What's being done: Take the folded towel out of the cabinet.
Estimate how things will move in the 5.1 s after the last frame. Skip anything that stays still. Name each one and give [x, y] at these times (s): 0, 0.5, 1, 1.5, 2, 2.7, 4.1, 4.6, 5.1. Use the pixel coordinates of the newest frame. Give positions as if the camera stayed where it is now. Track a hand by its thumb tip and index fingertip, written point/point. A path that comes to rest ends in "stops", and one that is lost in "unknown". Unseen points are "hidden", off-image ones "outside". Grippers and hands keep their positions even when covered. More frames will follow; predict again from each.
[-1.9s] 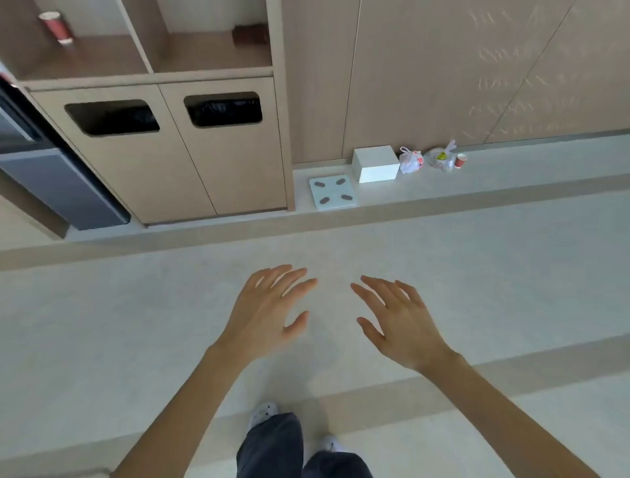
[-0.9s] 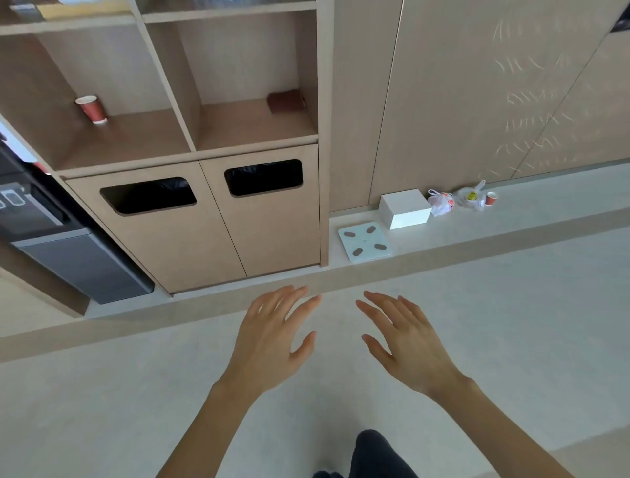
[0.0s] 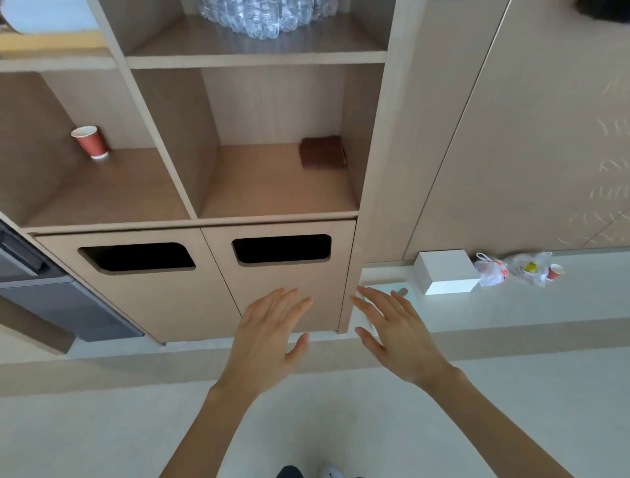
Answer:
dark brown towel: [322, 153] [322, 153] [322, 153] [322, 153] [322, 153] [314, 165] [298, 204] [292, 204] [285, 207]
left hand: [305, 333]/[306, 303] [293, 235]/[298, 215] [301, 200]/[308, 184] [310, 183]/[312, 169] [315, 180]/[312, 167] [311, 190]/[307, 177] [278, 202]/[283, 191] [263, 197]/[263, 193] [258, 211]/[264, 210]
right hand: [359, 330]/[355, 299] [330, 246]/[328, 223] [325, 209]/[327, 194] [331, 197]/[331, 185] [330, 202]/[327, 188] [331, 199]/[325, 188] [279, 200]/[293, 188] [270, 200]/[279, 192] [266, 203]/[266, 192]

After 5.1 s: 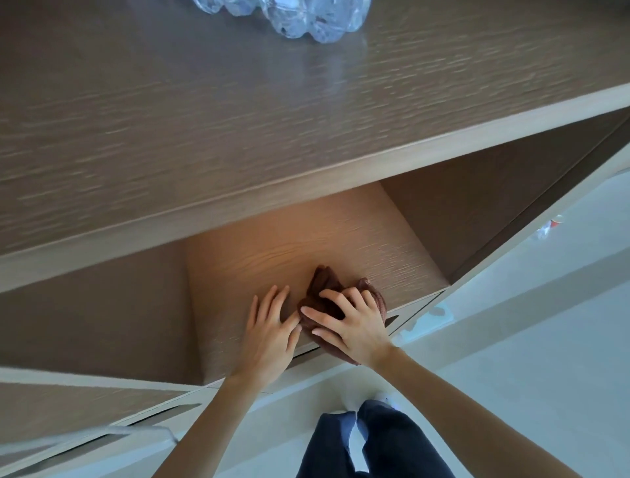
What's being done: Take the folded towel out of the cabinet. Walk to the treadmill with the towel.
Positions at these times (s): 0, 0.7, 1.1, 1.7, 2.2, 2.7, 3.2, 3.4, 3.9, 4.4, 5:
dark brown towel: [340, 310] [529, 382] outside hidden hidden hidden hidden hidden hidden hidden hidden
left hand: [296, 326]/[300, 316] [406, 360]/[405, 327] outside outside outside unknown
right hand: [315, 323]/[306, 302] [495, 364]/[499, 352] outside unknown

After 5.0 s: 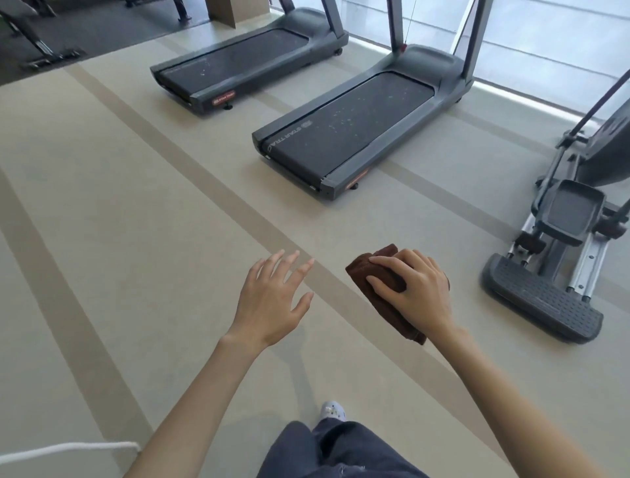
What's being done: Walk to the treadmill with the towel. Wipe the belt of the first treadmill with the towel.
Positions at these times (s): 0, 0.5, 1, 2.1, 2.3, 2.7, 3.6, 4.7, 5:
dark brown towel: [395, 291] [377, 177] [381, 107] [395, 45] [377, 32] [356, 33] [335, 131] [328, 157] [313, 152]
left hand: [307, 292]/[307, 263] [316, 177]/[317, 165] [328, 115]/[330, 111] [352, 60]/[344, 63] [339, 65]/[333, 61] [321, 63]/[314, 60] [322, 145]/[315, 145] [318, 168]/[310, 168] [319, 168]/[310, 169]
right hand: [372, 274]/[375, 261] [362, 164]/[363, 161] [368, 99]/[371, 99] [384, 42]/[384, 43] [366, 30]/[366, 32] [347, 32]/[346, 34] [328, 131]/[327, 132] [325, 162]/[319, 159] [307, 157]/[304, 153]

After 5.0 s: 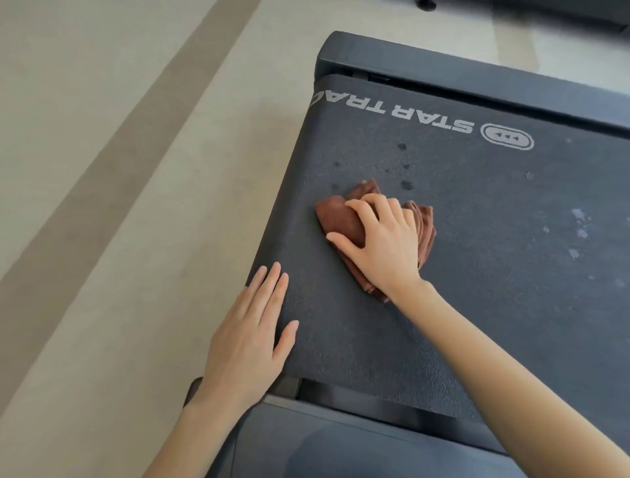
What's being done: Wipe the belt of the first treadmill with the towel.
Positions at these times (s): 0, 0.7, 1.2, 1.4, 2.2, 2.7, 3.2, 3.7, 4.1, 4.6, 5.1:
dark brown towel: [376, 237] [324, 291] [335, 245] [354, 351] outside [511, 337] [544, 381] outside [628, 362] outside outside
left hand: [294, 319]/[283, 277] [251, 346]/[237, 310] [253, 343]/[236, 306] [261, 325]/[250, 287] [399, 297]/[393, 251] [398, 297]/[391, 254] [437, 316]/[444, 276] [517, 350]/[509, 308] [558, 345]/[546, 301] [561, 340]/[551, 299] [614, 379]/[568, 312]
right hand: [330, 229]/[349, 206] [274, 289]/[291, 262] [288, 231]/[308, 212] [307, 345]/[321, 316] [598, 291]/[628, 296] [476, 308]/[498, 294] [518, 334]/[547, 331] outside [595, 317]/[615, 307] outside outside

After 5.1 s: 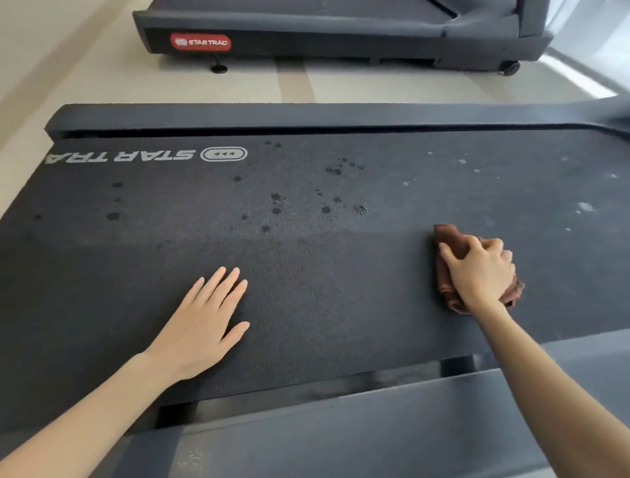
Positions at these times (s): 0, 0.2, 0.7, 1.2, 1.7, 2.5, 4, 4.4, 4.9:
dark brown towel: [472, 270] [403, 303] [501, 317] [525, 315] [585, 310] [529, 240] [584, 307] outside outside
left hand: [245, 318]/[243, 276] [300, 315]/[297, 282] [358, 309]/[363, 278] [358, 311]/[355, 289] [447, 302]/[446, 277] [445, 288]/[431, 263] [520, 291]/[495, 267] [582, 278]/[558, 254] [617, 271]/[609, 252]
right hand: [446, 243]/[468, 243] [370, 278]/[389, 270] [475, 280]/[503, 281] [503, 275]/[531, 281] [565, 282]/[587, 277] [504, 216]/[520, 214] [567, 294]/[573, 277] outside outside

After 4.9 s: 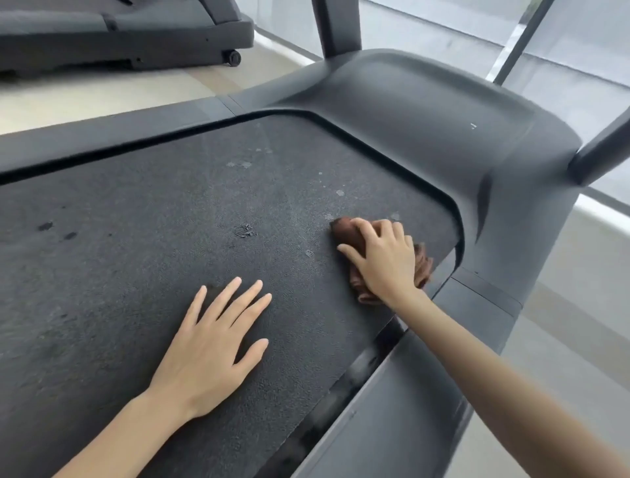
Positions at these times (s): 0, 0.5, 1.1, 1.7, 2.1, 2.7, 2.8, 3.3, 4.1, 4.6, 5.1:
dark brown towel: [379, 259] [394, 207] [463, 266] [310, 233] [336, 219] [300, 239] [237, 262] [142, 317] outside hidden hidden
left hand: [264, 339]/[267, 297] [264, 343]/[267, 302] [266, 339]/[264, 302] [243, 355]/[253, 311] [159, 393]/[173, 342] [95, 472]/[114, 403] [92, 470]/[113, 401] outside unknown
right hand: [343, 242]/[358, 222] [366, 188]/[380, 179] [435, 248]/[443, 229] [271, 218]/[277, 201] [306, 199]/[315, 186] [264, 220]/[276, 204] [189, 247]/[202, 225] [74, 309]/[93, 278] outside unknown

